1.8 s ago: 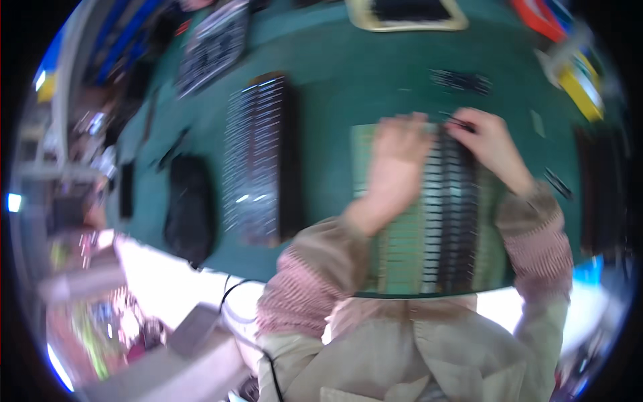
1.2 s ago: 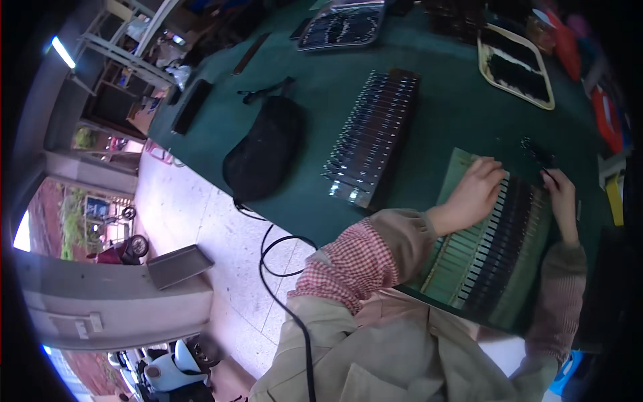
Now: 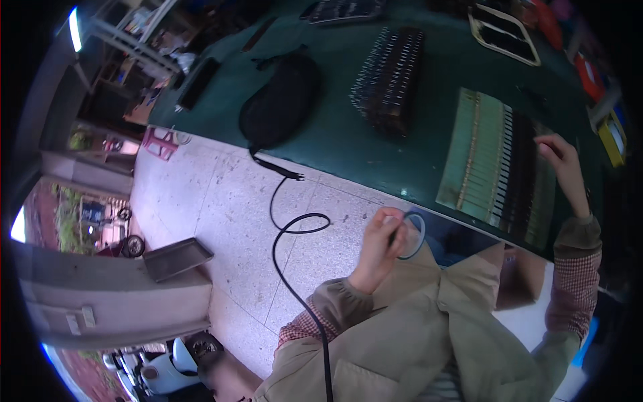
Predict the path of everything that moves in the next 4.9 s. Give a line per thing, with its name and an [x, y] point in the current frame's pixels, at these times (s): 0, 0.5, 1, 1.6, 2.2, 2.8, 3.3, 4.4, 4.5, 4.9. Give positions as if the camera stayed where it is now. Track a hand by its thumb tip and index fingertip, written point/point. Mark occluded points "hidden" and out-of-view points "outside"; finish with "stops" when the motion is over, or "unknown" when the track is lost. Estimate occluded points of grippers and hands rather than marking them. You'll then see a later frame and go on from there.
green tape roll: [410, 234] [481, 247] [474, 268] [467, 274] [470, 274] stops
left hand: [397, 214]/[400, 215] [476, 240]/[474, 238] [474, 279]/[475, 276] [462, 305]/[473, 296] [467, 306]/[476, 297] [469, 306]/[479, 297] stops
right hand: [542, 146]/[536, 142] [504, 224]/[495, 219] [554, 100]/[552, 101] [509, 110]/[510, 110] [517, 126]/[510, 118] [524, 134]/[512, 118] [522, 144]/[511, 131] [526, 163]/[512, 142] [522, 169]/[508, 148] [520, 175]/[511, 156]

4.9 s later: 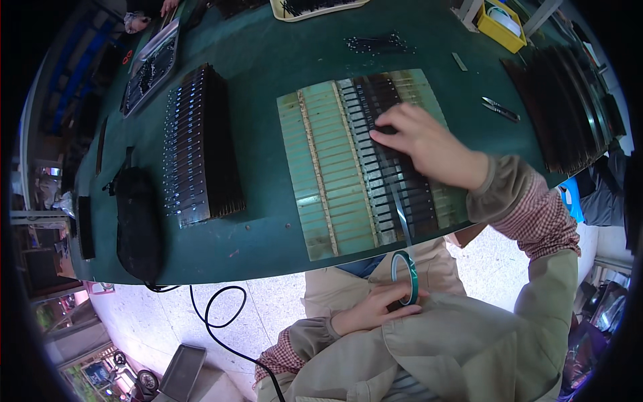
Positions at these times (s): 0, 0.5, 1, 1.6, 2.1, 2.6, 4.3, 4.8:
green tape roll: [405, 277] [405, 275] [404, 276] [403, 274] [403, 275] [403, 273] [400, 256] [404, 252]
left hand: [418, 310]/[424, 293] [418, 309]/[424, 292] [416, 308]/[422, 292] [416, 305]/[423, 290] [416, 306]/[421, 291] [416, 304]/[422, 289] [399, 258]/[399, 285] [400, 246]/[403, 257]
right hand: [405, 147]/[381, 135] [407, 162]/[385, 145] [414, 168]/[386, 147] [414, 189]/[395, 166] [417, 203]/[392, 183] [422, 210]/[398, 192] [424, 201]/[427, 194] [448, 168]/[450, 161]

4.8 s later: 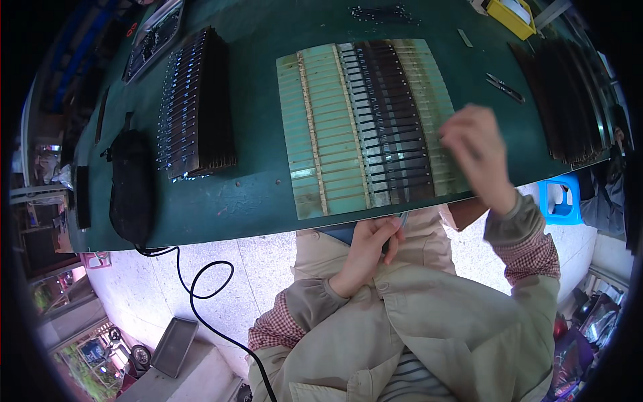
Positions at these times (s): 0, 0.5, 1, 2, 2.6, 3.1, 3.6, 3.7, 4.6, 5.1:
green tape roll: [400, 225] [399, 246] [402, 251] [412, 234] [413, 246] [410, 249] [413, 246] [416, 245] [414, 247] [417, 250]
black thread snips: [505, 88] [516, 92] [422, 203] [511, 130] stops
left hand: [395, 219]/[398, 231] [396, 227]/[399, 227] [394, 230]/[398, 232] [411, 236]/[408, 232] [418, 271]/[426, 254] [418, 286]/[427, 270] [422, 284]/[430, 268] [428, 282]/[434, 266] [425, 285]/[431, 269] [429, 288]/[434, 270]
right hand: [449, 140]/[452, 133] [508, 97]/[508, 89] [433, 209]/[426, 192] [437, 220]/[430, 208] [404, 23]/[403, 22] [382, 43]/[383, 40] [397, 59]/[387, 51] [404, 61]/[387, 54] [413, 62]/[386, 48] [418, 73]/[391, 57]

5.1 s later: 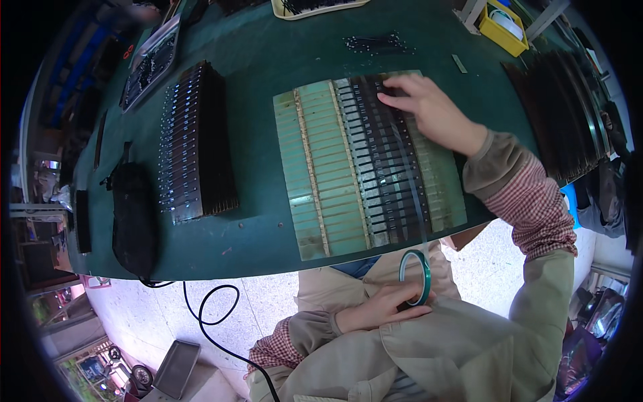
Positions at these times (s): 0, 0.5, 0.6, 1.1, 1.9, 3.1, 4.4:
right hand: [411, 102]/[384, 88] [414, 118]/[382, 107] [414, 119]/[382, 111] [417, 118]/[400, 107] [417, 132]/[393, 120] [428, 150]/[401, 130] [417, 170]/[419, 164]

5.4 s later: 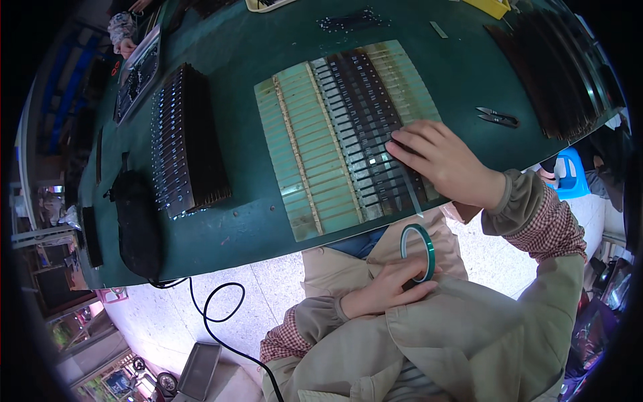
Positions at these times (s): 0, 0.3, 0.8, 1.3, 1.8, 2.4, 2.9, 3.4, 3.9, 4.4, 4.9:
green tape roll: [417, 253] [417, 252] [416, 255] [415, 252] [414, 253] [406, 238] [413, 235] [422, 249] [409, 251] [280, 277] [285, 264]
black thread snips: [497, 118] [497, 118] [497, 118] [497, 118] [497, 118] [505, 117] [510, 117] [426, 202] [448, 176] hidden hidden
left hand: [431, 287]/[438, 270] [430, 286]/[437, 270] [430, 289]/[435, 272] [429, 286]/[434, 270] [428, 284]/[433, 268] [412, 238]/[417, 259] [408, 221]/[417, 224] [405, 223]/[416, 221] [400, 239]/[403, 239] [266, 252]/[276, 256] [272, 273]/[259, 271]
right hand: [426, 161]/[393, 143] [425, 171]/[394, 154] [432, 177]/[403, 155] [430, 200]/[405, 183] [437, 208]/[410, 186] [478, 140]/[472, 116] [501, 119]/[500, 104] [444, 205]/[433, 190] [454, 183]/[449, 163] [500, 106]/[491, 87] [446, 78]/[430, 58]

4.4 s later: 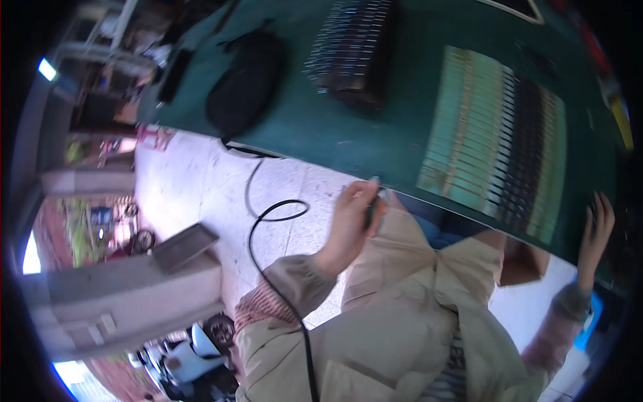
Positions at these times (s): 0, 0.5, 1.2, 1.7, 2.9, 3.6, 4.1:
dark strip with row of black pins: [524, 151] [524, 151] [524, 151] [534, 140] [366, 34] [370, 42] [370, 40]
green tape roll: [373, 209] [385, 199] stops
left hand: [372, 180]/[375, 190] [359, 203]/[347, 193] [486, 263]/[511, 244] [489, 268]/[511, 248] [344, 90]/[360, 103] [385, 104]/[322, 77] [381, 104]/[323, 79]
right hand: [593, 213]/[597, 194] [579, 159]/[578, 137] [525, 76]/[518, 65] [541, 63]/[535, 65] outside outside outside

